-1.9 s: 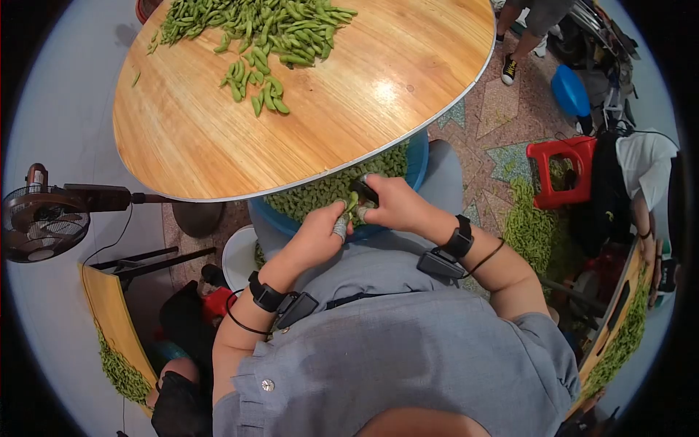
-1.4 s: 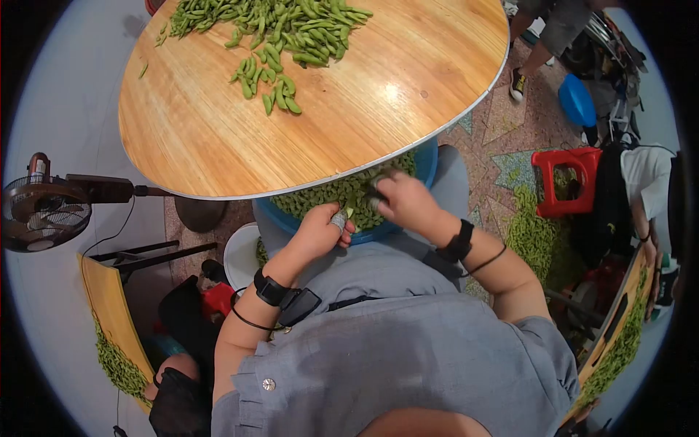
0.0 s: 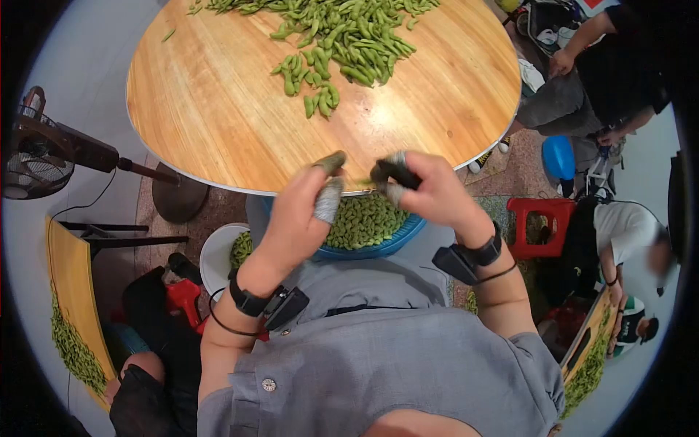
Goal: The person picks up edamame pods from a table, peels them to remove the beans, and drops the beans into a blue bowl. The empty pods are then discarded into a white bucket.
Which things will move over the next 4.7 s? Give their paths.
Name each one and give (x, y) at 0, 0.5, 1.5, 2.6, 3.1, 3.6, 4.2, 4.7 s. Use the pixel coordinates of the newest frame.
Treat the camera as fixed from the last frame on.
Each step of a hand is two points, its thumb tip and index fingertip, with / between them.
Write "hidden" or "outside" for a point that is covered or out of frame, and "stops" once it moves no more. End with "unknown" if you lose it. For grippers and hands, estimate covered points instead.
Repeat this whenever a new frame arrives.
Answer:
small black knife: (400, 174) (386, 191) (383, 192) (379, 205) (339, 107) (397, 164) (392, 190) (397, 193)
green edamame pod: (323, 106) (323, 106) (323, 106) (323, 106) (325, 109) (351, 160) (366, 184) (366, 185)
left hand: (331, 185)/(338, 163) (357, 196)/(361, 199) (346, 211)/(346, 199) (318, 236)/(323, 226) (241, 254)/(241, 236) (356, 176)/(368, 175) (368, 203)/(373, 193) (372, 201)/(373, 195)
right hand: (391, 186)/(387, 170) (394, 213)/(371, 180) (385, 207)/(359, 187) (381, 212)/(378, 200) (334, 120)/(346, 115) (375, 177)/(369, 168) (399, 210)/(373, 184) (403, 214)/(374, 190)

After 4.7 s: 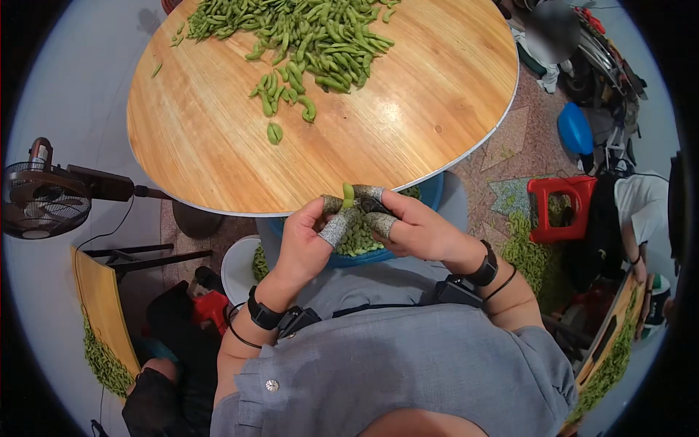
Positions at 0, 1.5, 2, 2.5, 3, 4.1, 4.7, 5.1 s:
small black knife: (374, 205) (376, 231) (379, 230) (393, 209) (291, 147) (361, 114) (363, 198) (365, 209)
green edamame pod: (348, 197) (366, 244) (363, 242) (351, 235) hidden hidden hidden hidden
green edamame pod: (278, 131) (278, 131) (278, 131) (278, 131) (278, 131) hidden (315, 184) (336, 201)
left hand: (348, 216)/(352, 209) (357, 258)/(364, 260) (355, 250)/(359, 250) (342, 249)/(346, 249) (240, 274)/(232, 272) (319, 218)/(325, 209) (318, 201)/(324, 190) (332, 223)/(334, 215)
right hand: (381, 226)/(350, 204) (379, 247)/(384, 231) (377, 240)/(378, 228) (385, 219)/(389, 211) (288, 159)/(297, 146) (340, 132)/(348, 133) (358, 208)/(349, 182) (373, 230)/(351, 200)

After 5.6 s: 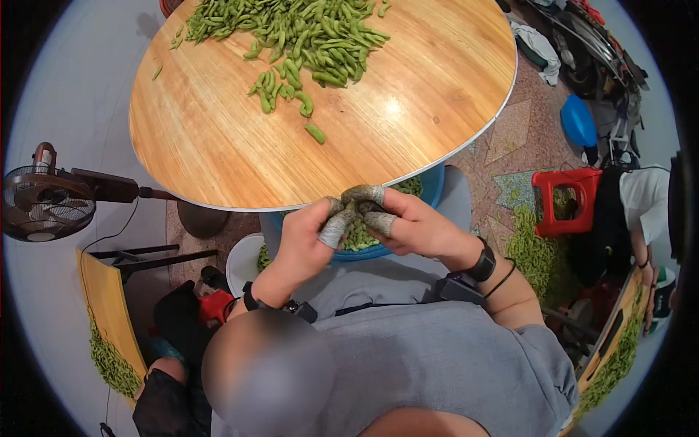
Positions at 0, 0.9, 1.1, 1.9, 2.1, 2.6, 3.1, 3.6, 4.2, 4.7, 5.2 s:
small black knife: (370, 208) (390, 223) (385, 220) (376, 209) (379, 206) (316, 129) (390, 160) (365, 222) (367, 222) (368, 219) (372, 223)
green edamame pod: (351, 206) (363, 210) (358, 210) (362, 221) hidden hidden hidden hidden hidden hidden hidden
green edamame pod: (316, 133) (316, 133) (316, 133) (316, 133) (316, 133) (340, 145) (366, 159) (341, 228) (343, 216) (345, 217) (351, 225)
left hand: (346, 218)/(344, 213) (351, 229)/(353, 223) (354, 226)/(352, 220) (357, 230)/(355, 226) (342, 227)/(338, 222) (244, 266)/(239, 262) (338, 208)/(344, 193) (267, 270)/(276, 252) (337, 233)/(345, 218) (335, 236)/(333, 223) (353, 234)/(348, 225)
right hand: (376, 222)/(348, 204) (386, 227)/(377, 222) (381, 229)/(370, 223) (374, 229)/(380, 222) (383, 219)/(386, 207) (319, 139)/(331, 130) (375, 173)/(382, 167) (373, 229)/(362, 214) (374, 240)/(356, 219) (369, 235)/(345, 215) (374, 235)/(353, 224)

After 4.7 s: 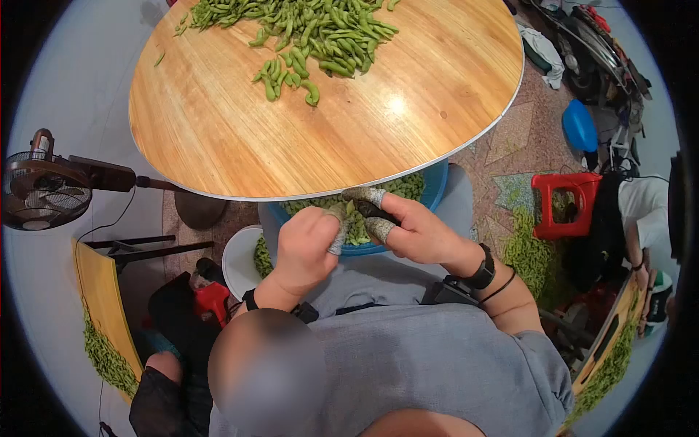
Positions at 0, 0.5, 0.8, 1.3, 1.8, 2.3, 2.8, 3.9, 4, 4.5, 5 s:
small black knife: (374, 211) (377, 216) (380, 215) (376, 222) (362, 219) (379, 217) (380, 202) (398, 119) (395, 68) (384, 23) (400, 96)
green edamame pod: (349, 209) (355, 217) (352, 212) (361, 235) (342, 228) (345, 225) (349, 224) hidden hidden hidden hidden
left hand: (338, 228)/(337, 214) (357, 226)/(352, 217) (347, 219)/(347, 219) (356, 243)/(362, 246) (339, 228)/(340, 232) (349, 229)/(354, 232) (340, 230)/(343, 235) (254, 266)/(243, 258) (259, 254)/(249, 250) (258, 261)/(248, 261) (311, 196)/(316, 178)
right hand: (375, 228)/(351, 206) (380, 228)/(358, 216) (378, 227)/(362, 215) (377, 236)/(384, 224) (364, 230)/(364, 215) (364, 227)/(363, 228) (367, 211)/(367, 213) (383, 135)/(381, 137) (381, 83)/(384, 92) (380, 33)/(389, 31) (387, 114)/(386, 101)

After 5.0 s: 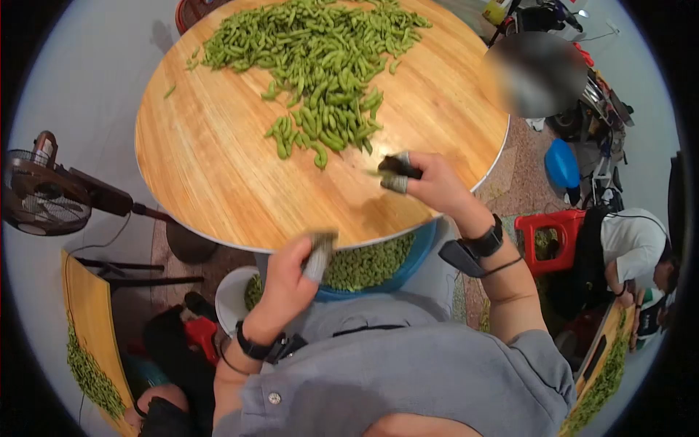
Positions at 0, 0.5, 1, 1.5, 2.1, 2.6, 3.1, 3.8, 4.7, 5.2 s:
small black knife: (401, 167) (385, 249) (373, 259) (371, 272) (374, 268) (371, 256) (370, 261) (367, 269) (391, 142) (397, 187)
green edamame pod: (375, 173) (354, 236) (354, 257) (351, 272) (363, 280) (361, 278) (352, 278) (349, 279) hidden hidden
green edamame pod: hidden (372, 143) (372, 143) (372, 143) (372, 143) (372, 143) (372, 143) (372, 143) (372, 143) (372, 194)
left hand: (324, 254)/(328, 238) (348, 255)/(353, 257) (351, 274)/(341, 269) (350, 275)/(345, 276) (354, 290)/(364, 290) (354, 293)/(361, 293) (341, 275)/(348, 278) (349, 288)/(351, 288) (245, 311)/(236, 309) (342, 263)/(340, 249)
right hand: (389, 183)/(388, 170) (385, 263)/(371, 239) (375, 273)/(353, 257) (372, 285)/(353, 273) (372, 283)/(373, 263) (373, 269)/(376, 254) (363, 272)/(360, 264) (360, 280)/(362, 273) (391, 154)/(392, 145) (385, 199)/(386, 199)

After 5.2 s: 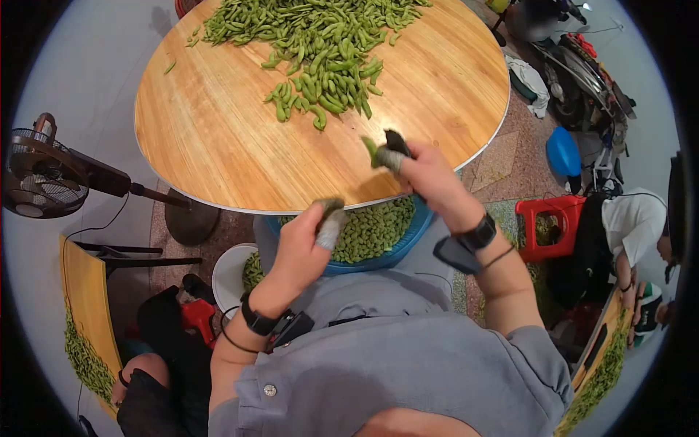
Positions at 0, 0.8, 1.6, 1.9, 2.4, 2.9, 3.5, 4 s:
small black knife: (398, 144) (377, 224) (383, 225) (382, 226) (381, 233) (374, 236) (380, 213) (386, 111)
green edamame pod: (371, 151) (353, 215) (362, 220) (364, 220) (367, 245) (365, 250) (262, 262) hidden
left hand: (340, 220)/(339, 207) (346, 236)/(355, 228) (357, 238)/(358, 233) (351, 230)/(347, 225) (353, 253)/(365, 251) (352, 267)/(367, 263) (259, 278)/(258, 259) (278, 250)/(283, 235)
right hand: (385, 156)/(386, 158) (383, 244)/(357, 225) (386, 239)/(363, 223) (379, 237)/(367, 226) (380, 245)/(379, 226) (377, 252)/(377, 236) (383, 224)/(378, 213) (385, 121)/(395, 116)

